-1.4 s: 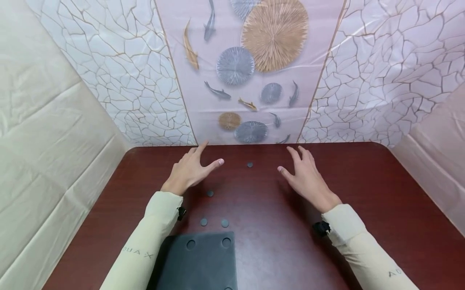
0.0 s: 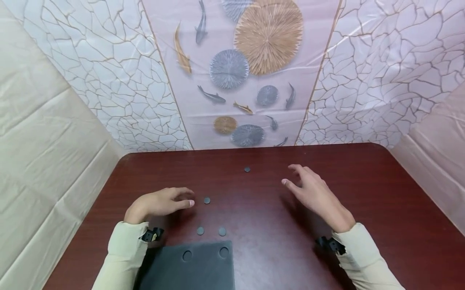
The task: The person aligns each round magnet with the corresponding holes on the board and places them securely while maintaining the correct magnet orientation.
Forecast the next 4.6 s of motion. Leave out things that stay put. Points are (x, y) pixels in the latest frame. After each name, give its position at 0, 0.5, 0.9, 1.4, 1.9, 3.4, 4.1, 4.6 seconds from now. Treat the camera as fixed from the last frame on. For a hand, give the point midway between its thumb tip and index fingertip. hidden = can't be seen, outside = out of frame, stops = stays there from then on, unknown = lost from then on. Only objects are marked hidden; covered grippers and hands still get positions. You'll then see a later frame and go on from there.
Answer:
black rectangular board with six round holes: (186, 277) (186, 277) (186, 277) (186, 277) (186, 277) (189, 272) (191, 261) (198, 250)
left hand: (200, 199) (197, 202) (189, 212) (177, 224) (165, 236) (161, 255) (163, 244) (170, 234)
right hand: (289, 174) (281, 186) (274, 199) (258, 221) (247, 250) (236, 265) (237, 255) (242, 241)

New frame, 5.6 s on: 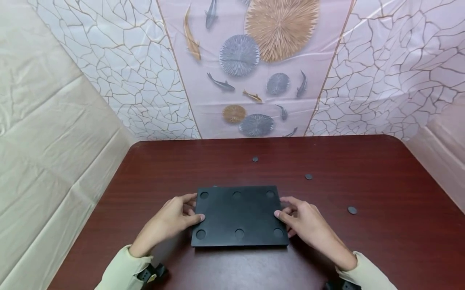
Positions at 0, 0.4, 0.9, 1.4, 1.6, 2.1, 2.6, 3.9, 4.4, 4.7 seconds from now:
black rectangular board with six round holes: (239, 215) (252, 207) (260, 198) (261, 190) (262, 189) (263, 188) (262, 189) (261, 195) (260, 199) (260, 200)
left hand: (207, 206) (218, 198) (227, 189) (230, 185) (231, 186) (236, 190) (238, 190) (231, 201) (227, 215) (230, 200)
right hand: (281, 206) (291, 199) (299, 190) (300, 181) (299, 180) (299, 181) (299, 183) (293, 185) (290, 186) (290, 187)

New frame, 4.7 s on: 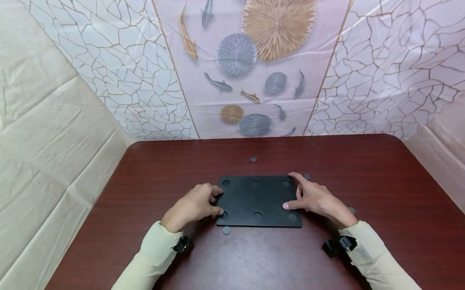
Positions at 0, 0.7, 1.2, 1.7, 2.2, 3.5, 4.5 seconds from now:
small round gray magnet: hidden (212, 189) (212, 189) (212, 189) (212, 189) (216, 180) (223, 180)
left hand: (228, 201) (216, 186) (218, 189) (218, 190) (218, 190) (222, 180) (228, 179)

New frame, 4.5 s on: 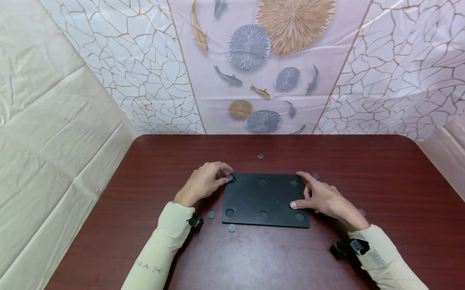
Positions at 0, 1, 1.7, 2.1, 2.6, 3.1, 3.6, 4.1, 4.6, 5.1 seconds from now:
left hand: (235, 176) (237, 181) (237, 182) (235, 184) (227, 192) (218, 206) (219, 216) stops

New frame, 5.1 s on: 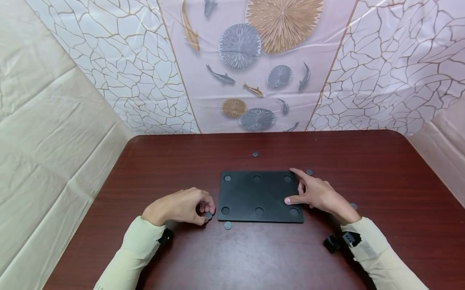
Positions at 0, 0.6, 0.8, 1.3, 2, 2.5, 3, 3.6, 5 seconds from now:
small round gray magnet: (208, 216) (210, 212) (211, 210) (214, 209) (219, 210) (221, 209) (223, 209) stops
left hand: (212, 216) (215, 213) (216, 212) (220, 210) (224, 211) (226, 210) (228, 208) (228, 208) (231, 212)

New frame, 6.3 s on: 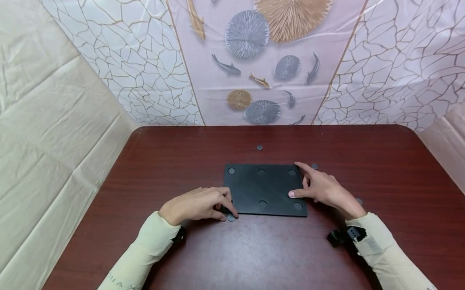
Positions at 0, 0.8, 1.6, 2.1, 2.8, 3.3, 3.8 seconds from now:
small round gray magnet: (231, 217) (231, 219) (233, 211) (237, 207) (243, 191) (246, 181) (251, 170)
left hand: (236, 219) (236, 220) (237, 212) (244, 209) (248, 194) (252, 181) (257, 171)

